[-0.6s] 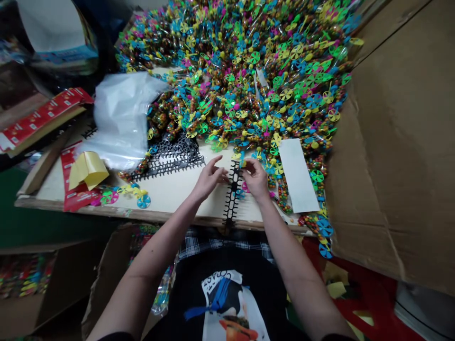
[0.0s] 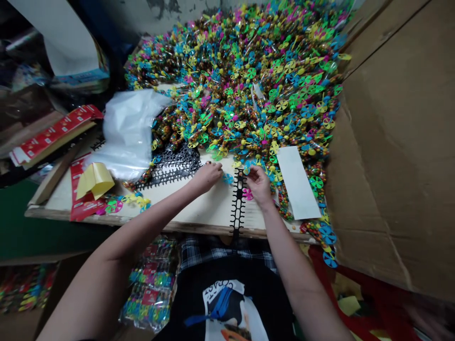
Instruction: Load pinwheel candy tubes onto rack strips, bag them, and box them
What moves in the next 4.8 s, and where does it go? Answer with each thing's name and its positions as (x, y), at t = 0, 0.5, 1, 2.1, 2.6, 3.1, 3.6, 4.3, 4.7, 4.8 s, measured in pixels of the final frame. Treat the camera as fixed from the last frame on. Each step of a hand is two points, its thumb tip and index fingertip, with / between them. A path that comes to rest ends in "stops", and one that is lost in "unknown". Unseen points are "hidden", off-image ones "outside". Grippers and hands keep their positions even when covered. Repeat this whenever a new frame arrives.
black plastic rack strip: (238, 204) (222, 204) (223, 207) (241, 209) (241, 209) (241, 212) (238, 212) (232, 211) stops
candy tube with yellow pinwheel: (245, 170) (239, 171) (234, 174) (233, 178) (233, 178) hidden hidden hidden hidden hidden
blue-capped candy tube with yellow pinwheel: hidden hidden hidden hidden (257, 166) (240, 183) stops
left hand: (214, 175)/(218, 178) (228, 173)/(223, 172) (224, 180)/(221, 176) (213, 157)/(222, 154) (217, 142)/(221, 143) (233, 188)/(228, 192) (234, 185)/(228, 190) (226, 189)/(221, 183) (228, 190)/(224, 185) (228, 191)/(225, 185)
right hand: (243, 177)/(245, 169) (236, 179)/(239, 172) (231, 181)/(234, 175) (250, 157)/(245, 157) (252, 169)/(251, 168) (240, 187)/(238, 183) (240, 188)/(235, 180) stops

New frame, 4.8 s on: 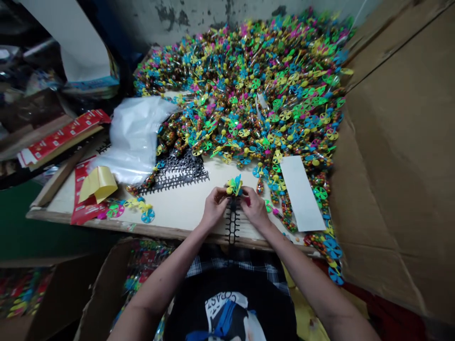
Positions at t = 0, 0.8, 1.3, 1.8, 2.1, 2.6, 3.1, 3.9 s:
pink-capped candy tube with green pinwheel: hidden hidden hidden (218, 209) (232, 202) (227, 202) (227, 217) (227, 195)
pink-capped candy tube with yellow pinwheel: hidden hidden (268, 147) (251, 201) (245, 202) (239, 199) (240, 200) (240, 196)
left hand: (231, 200)/(228, 193) (230, 126)/(240, 125) (236, 117)/(239, 119) (220, 202)/(220, 200) (236, 204)/(230, 203) (232, 202)/(227, 202) (236, 224)/(231, 214) (229, 203)/(229, 195)
right hand: (241, 198)/(237, 189) (248, 150)/(243, 150) (259, 151)/(259, 151) (244, 203)/(245, 201) (243, 204)/(240, 201) (239, 205)/(235, 200) stops

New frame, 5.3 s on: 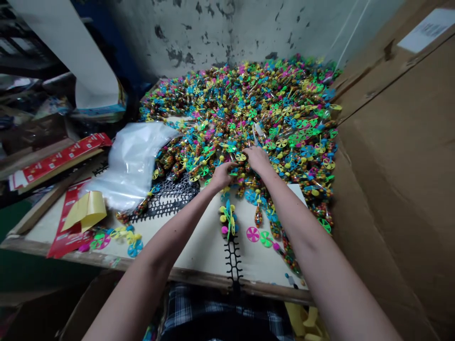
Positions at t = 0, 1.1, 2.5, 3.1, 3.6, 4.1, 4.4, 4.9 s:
blue-capped pinwheel candy tube: hidden (210, 179) (215, 242) (216, 240) (217, 242) (221, 239) (223, 240) (222, 245)
blue-capped pinwheel candy tube: hidden (242, 156) (247, 237) (236, 238) (239, 237) (237, 236) (237, 238) hidden
left hand: (233, 177)/(238, 168) (217, 174)/(208, 180) (226, 251)/(216, 244) (227, 247)/(221, 246) (226, 249)/(228, 246) (223, 251)/(218, 242) (226, 251)/(221, 243) (224, 254)/(224, 246)
right hand: (249, 155)/(242, 152) (238, 156)/(241, 154) (242, 251)/(242, 240) (234, 248)/(237, 243) (236, 247)/(239, 241) (235, 246)/(238, 242) (234, 248)/(237, 244) (266, 254)/(263, 245)

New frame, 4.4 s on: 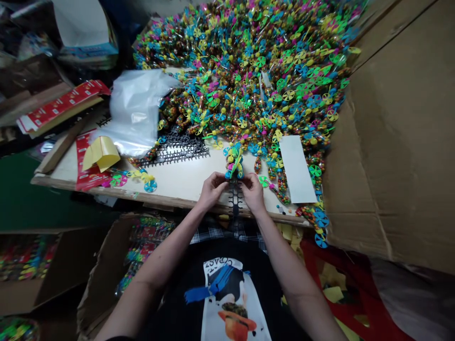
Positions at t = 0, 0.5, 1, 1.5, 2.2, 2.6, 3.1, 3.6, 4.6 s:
black plastic rack strip: (235, 190) (234, 192) (232, 190) (232, 190) (232, 190) (237, 197) (229, 183) stops
pink-capped candy tube with green pinwheel: (230, 168) (227, 172) (225, 171) (225, 171) (225, 171) (222, 173) (222, 158) hidden hidden
green-capped pinwheel candy tube: hidden hidden hidden (225, 125) (211, 183) (226, 190) (223, 182) stops
pink-capped candy tube with green pinwheel: (271, 187) (270, 187) (278, 183) (268, 177) (245, 189) (237, 187) (233, 182) stops
left hand: (230, 183)/(226, 179) (229, 186)/(229, 182) (204, 142)/(208, 142) (229, 124)/(227, 132) (214, 187)/(208, 182) (227, 194)/(228, 193) (223, 189)/(224, 187) (218, 120)/(223, 122) (208, 141)/(209, 142)
right hand: (238, 182)/(240, 180) (264, 187)/(262, 181) (280, 186)/(278, 183) (267, 180)/(268, 178) (240, 192)/(242, 189) (237, 192)/(235, 187) (238, 189)/(232, 183) (254, 116)/(245, 115) (259, 169)/(259, 163)

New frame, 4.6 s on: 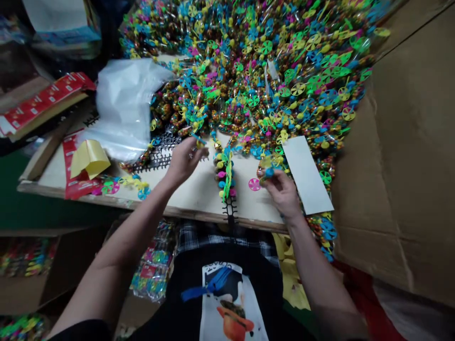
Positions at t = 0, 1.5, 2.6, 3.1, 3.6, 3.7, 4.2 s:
yellow-capped candy tube with blue pinwheel: (198, 146) (234, 243) (225, 269) (212, 249) (207, 216) (211, 213) (220, 207)
blue-capped candy tube with yellow pinwheel: (267, 171) (261, 214) (245, 230) (265, 230) (255, 205) (249, 203) (237, 200)
left hand: (204, 147)/(205, 147) (258, 248)/(241, 244) (250, 251)/(255, 249) (225, 248)/(221, 236) (214, 218)/(207, 209) (217, 214)/(210, 208) (224, 211)/(221, 206)
right hand: (262, 180)/(262, 172) (259, 246)/(251, 215) (291, 266)/(285, 262) (258, 246)/(257, 231) (248, 214)/(249, 207) (243, 212)/(244, 204) (238, 208)/(233, 201)

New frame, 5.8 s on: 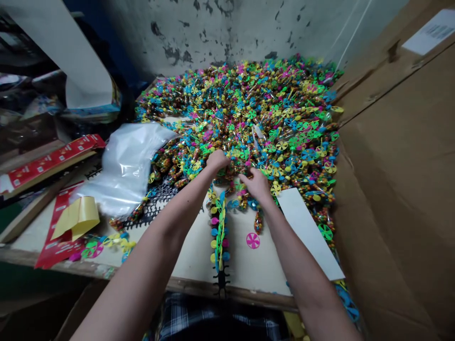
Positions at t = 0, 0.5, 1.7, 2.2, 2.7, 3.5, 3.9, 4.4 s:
black plastic rack strip: (221, 250) (221, 250) (221, 250) (221, 250) (221, 250) (213, 256) (214, 260) (217, 258)
yellow-capped candy tube with blue pinwheel: (226, 168) (182, 255) (205, 279) (205, 279) (205, 279) (205, 274) (207, 275) (211, 274)
pink-capped candy tube with green pinwheel: (243, 176) (248, 283) (218, 274) (218, 274) (218, 274) hidden hidden hidden
green-capped candy tube with yellow pinwheel: hidden hidden hidden hidden (189, 215) (194, 282) (200, 289) (209, 288)
blue-capped candy tube with yellow pinwheel: hidden hidden hidden (231, 166) (245, 248) (232, 286) (233, 292) (233, 285)
left hand: (228, 164)/(225, 159) (191, 254)/(187, 248) (197, 221)/(200, 224) (222, 165)/(220, 163) (195, 226)/(193, 220) (198, 289)/(199, 280) (200, 295)/(202, 287) (206, 291)/(210, 285)
right hand: (239, 177)/(242, 177) (242, 282)/(242, 273) (248, 202)/(244, 200) (231, 168)/(235, 167) (240, 259)/(239, 248) (227, 293)/(225, 283) (227, 298)/(224, 286) (225, 291)/(227, 282)

